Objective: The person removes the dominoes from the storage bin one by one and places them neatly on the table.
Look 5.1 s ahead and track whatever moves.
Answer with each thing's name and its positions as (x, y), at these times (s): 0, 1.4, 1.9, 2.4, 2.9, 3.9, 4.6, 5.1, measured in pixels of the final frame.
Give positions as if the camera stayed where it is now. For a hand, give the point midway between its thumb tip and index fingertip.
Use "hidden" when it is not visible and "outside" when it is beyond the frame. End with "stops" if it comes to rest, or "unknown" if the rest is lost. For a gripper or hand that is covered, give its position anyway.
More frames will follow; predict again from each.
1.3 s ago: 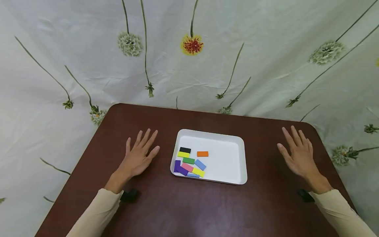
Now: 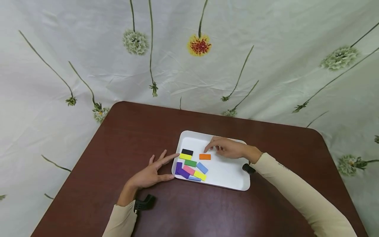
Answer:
orange domino: (205, 157) (216, 150) (243, 144) (257, 149) (256, 153) stops
right hand: (203, 152) (208, 150) (235, 145) (248, 149) (247, 153) (223, 148) (195, 164) (193, 166)

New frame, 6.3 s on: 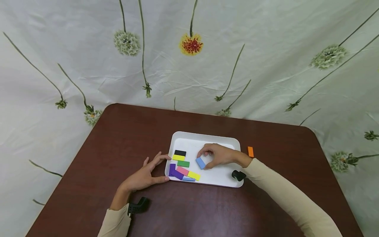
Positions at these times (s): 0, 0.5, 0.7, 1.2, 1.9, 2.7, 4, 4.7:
light blue domino: (201, 163) (224, 144) (237, 143) (257, 147) (257, 152) stops
right hand: (193, 163) (217, 145) (230, 144) (249, 147) (250, 152) (250, 150) (194, 168) (185, 178)

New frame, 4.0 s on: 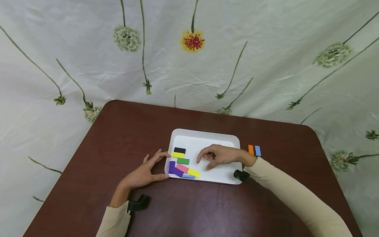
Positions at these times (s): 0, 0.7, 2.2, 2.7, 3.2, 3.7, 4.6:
yellow domino: (194, 173) (194, 173) (225, 148) (252, 146) (265, 149) stops
right hand: (195, 166) (185, 176) (216, 149) (243, 147) (255, 150) (255, 151) (251, 145)

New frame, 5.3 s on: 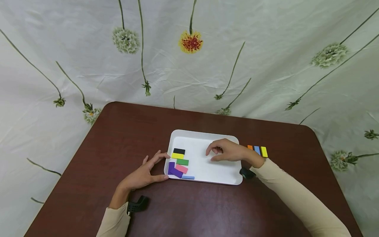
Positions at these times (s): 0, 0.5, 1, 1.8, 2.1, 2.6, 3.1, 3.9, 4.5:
green domino: (182, 162) (182, 162) (183, 162) (193, 155) (210, 146) (247, 141) (270, 149) (271, 152) (271, 153)
right hand: (202, 158) (179, 159) (175, 163) (186, 156) (202, 147) (238, 141) (261, 148) (263, 152) (254, 144)

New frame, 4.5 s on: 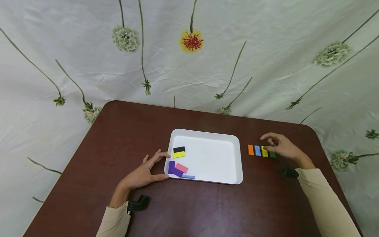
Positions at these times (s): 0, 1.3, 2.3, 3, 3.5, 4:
black domino: (179, 149) (179, 149) (183, 151) (202, 141) (256, 137) (278, 150)
right hand: (254, 144) (173, 147) (176, 152) (194, 143) (247, 138) (268, 149)

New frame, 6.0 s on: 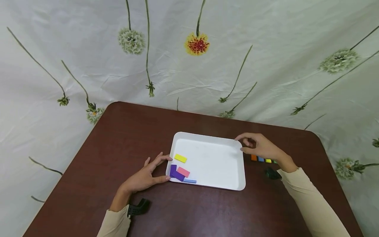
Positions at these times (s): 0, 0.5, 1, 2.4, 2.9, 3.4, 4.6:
yellow domino: (181, 158) (181, 158) (181, 158) (221, 144) (277, 165) (288, 173) (287, 175)
right hand: (231, 146) (194, 150) (174, 156) (212, 146) (265, 165) (277, 172) (276, 173)

